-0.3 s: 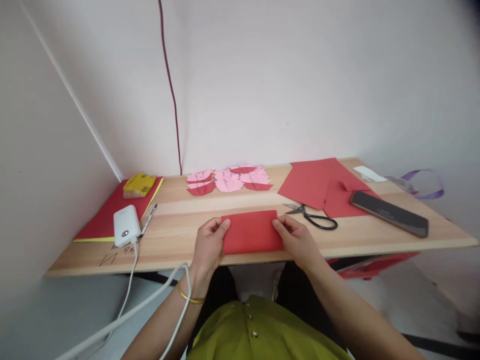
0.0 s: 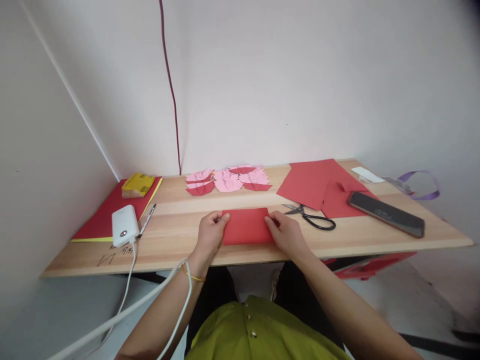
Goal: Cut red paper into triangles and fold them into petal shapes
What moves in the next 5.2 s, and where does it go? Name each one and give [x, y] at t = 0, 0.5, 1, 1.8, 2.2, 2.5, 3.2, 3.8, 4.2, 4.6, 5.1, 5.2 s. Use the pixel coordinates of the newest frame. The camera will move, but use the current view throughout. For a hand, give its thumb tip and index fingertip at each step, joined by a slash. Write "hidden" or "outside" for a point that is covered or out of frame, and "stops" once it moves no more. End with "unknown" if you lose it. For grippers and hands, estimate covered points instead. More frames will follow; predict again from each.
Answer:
left hand: [230, 215]/[227, 223] [227, 213]/[226, 219] [229, 213]/[228, 219] [230, 214]/[229, 217] [232, 214]/[230, 217] [231, 214]/[229, 217] [226, 215]/[225, 221] [226, 217]/[222, 206] [234, 219]/[235, 221] [259, 257]/[254, 227] [245, 234]/[243, 219] [229, 219]/[230, 213]
right hand: [268, 219]/[270, 226] [268, 214]/[267, 221] [271, 214]/[268, 222] [273, 217]/[270, 222] [275, 216]/[271, 218] [273, 216]/[269, 219] [262, 217]/[259, 218] [260, 217]/[253, 215] [255, 220]/[251, 218] [259, 222]/[250, 216] [257, 226]/[251, 215] [257, 227]/[251, 216]

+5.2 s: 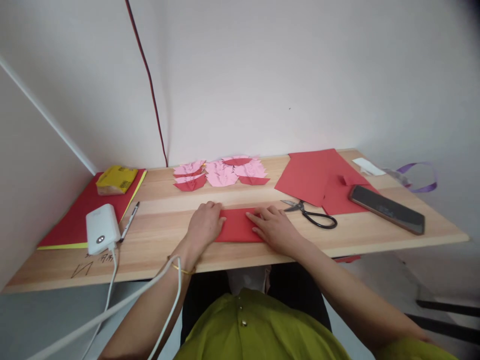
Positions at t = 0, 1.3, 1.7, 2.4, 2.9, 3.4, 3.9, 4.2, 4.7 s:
folded red paper: [239, 225] [252, 232] [250, 232] [246, 233] stops
left hand: [223, 219]/[224, 212] [229, 232]/[225, 227] [223, 228]/[222, 221] [219, 224]/[216, 221] [217, 221]/[216, 225] [218, 218]/[217, 221] [216, 219]/[213, 211] stops
right hand: [254, 227]/[247, 215] [273, 214]/[270, 218] [273, 215]/[270, 218] [269, 219]/[267, 222] [266, 220]/[264, 222] [267, 215]/[266, 221] stops

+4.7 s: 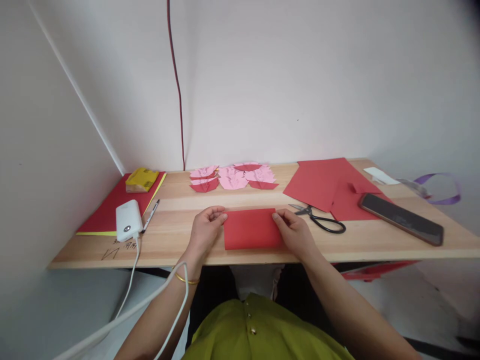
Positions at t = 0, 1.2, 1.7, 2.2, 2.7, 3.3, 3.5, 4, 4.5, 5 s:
folded red paper: [252, 229] [251, 227] [249, 227] [249, 227] [249, 228] [248, 228] [248, 228] [248, 225] [248, 228] [241, 228]
left hand: [229, 215]/[225, 210] [226, 215]/[228, 209] [226, 215]/[225, 204] [250, 233]/[248, 229] [264, 272]/[256, 241] [283, 281]/[270, 244] [259, 275]/[245, 243] [245, 270]/[241, 243] [239, 264]/[236, 245] [235, 272]/[230, 250]
right hand: [275, 214]/[273, 221] [260, 220]/[252, 220] [250, 218]/[243, 215] [249, 225]/[240, 217] [251, 222]/[240, 215] [253, 222]/[240, 215] [252, 222]/[239, 216] [237, 260]/[236, 236] [266, 269]/[264, 243] [275, 260]/[274, 237]

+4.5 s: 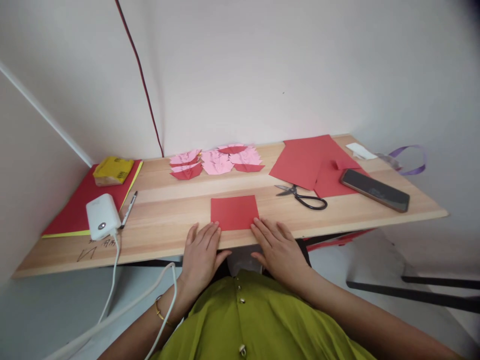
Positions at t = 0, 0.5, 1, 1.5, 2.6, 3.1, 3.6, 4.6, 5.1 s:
folded red paper: [234, 213] [227, 214] [231, 217] [237, 236] [245, 241] [243, 237] [242, 236] [237, 214] [236, 212]
left hand: [227, 250]/[223, 231] [223, 258]/[216, 237] [238, 273]/[230, 225] [217, 263]/[213, 271] [225, 231]/[222, 233] [219, 226]/[219, 230] [217, 223]/[215, 231] [215, 200]/[215, 207] [214, 200]/[215, 206]
right hand: [253, 251]/[250, 226] [261, 242]/[259, 220] [241, 260]/[233, 232] [260, 254]/[247, 248] [265, 221]/[268, 230] [263, 219]/[269, 228] [264, 218]/[267, 227] [258, 196]/[261, 205] [258, 194]/[258, 202]

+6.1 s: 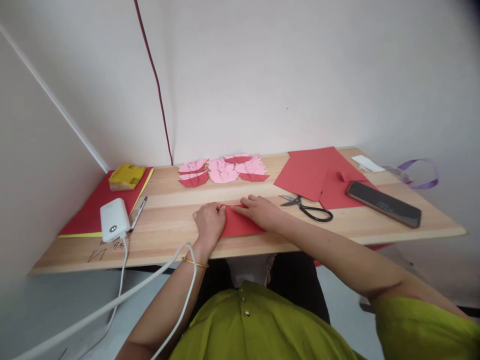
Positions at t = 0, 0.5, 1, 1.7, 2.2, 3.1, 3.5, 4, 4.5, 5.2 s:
black scissors: [306, 207] [306, 207] [306, 207] [306, 207] [306, 207] [306, 207] [306, 207] [297, 211] [292, 211] [282, 208]
left hand: [224, 207]/[223, 212] [236, 218]/[241, 218] [243, 229]/[246, 217] [246, 231]/[249, 217] [244, 233]/[248, 218] [219, 234]/[226, 219] [222, 224]/[226, 216] [251, 212]/[249, 205] [249, 210]/[248, 209] [250, 211]/[252, 207]
right hand: [248, 213]/[234, 208] [246, 215]/[236, 210] [247, 215]/[234, 207] [269, 244]/[255, 233] [257, 248]/[245, 238] [270, 248]/[255, 238] [303, 223]/[296, 216] [301, 222]/[302, 220] [293, 224]/[284, 211] [285, 220]/[277, 210]

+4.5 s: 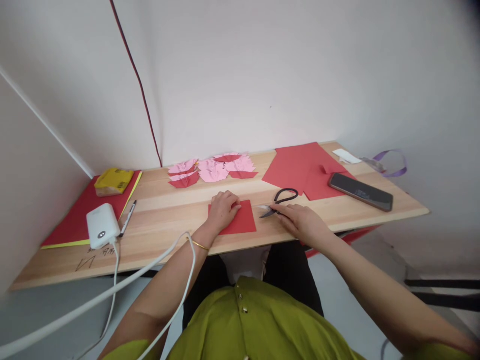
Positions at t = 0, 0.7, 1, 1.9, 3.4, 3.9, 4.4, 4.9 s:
black scissors: [279, 204] [271, 202] [272, 201] [266, 220] [255, 224] [250, 227] [240, 234] [258, 226]
left hand: [240, 207]/[239, 206] [241, 207]/[243, 203] [241, 207]/[242, 204] [239, 219]/[245, 210] [237, 221]/[244, 212] [236, 220]/[244, 212] [236, 217]/[242, 206] [235, 216]/[243, 208]
right hand: [281, 216]/[272, 205] [273, 213]/[266, 205] [275, 210]/[267, 203] [270, 235]/[260, 224] [259, 241]/[253, 235] [250, 243]/[245, 237] [243, 256]/[239, 248] [263, 242]/[256, 234]

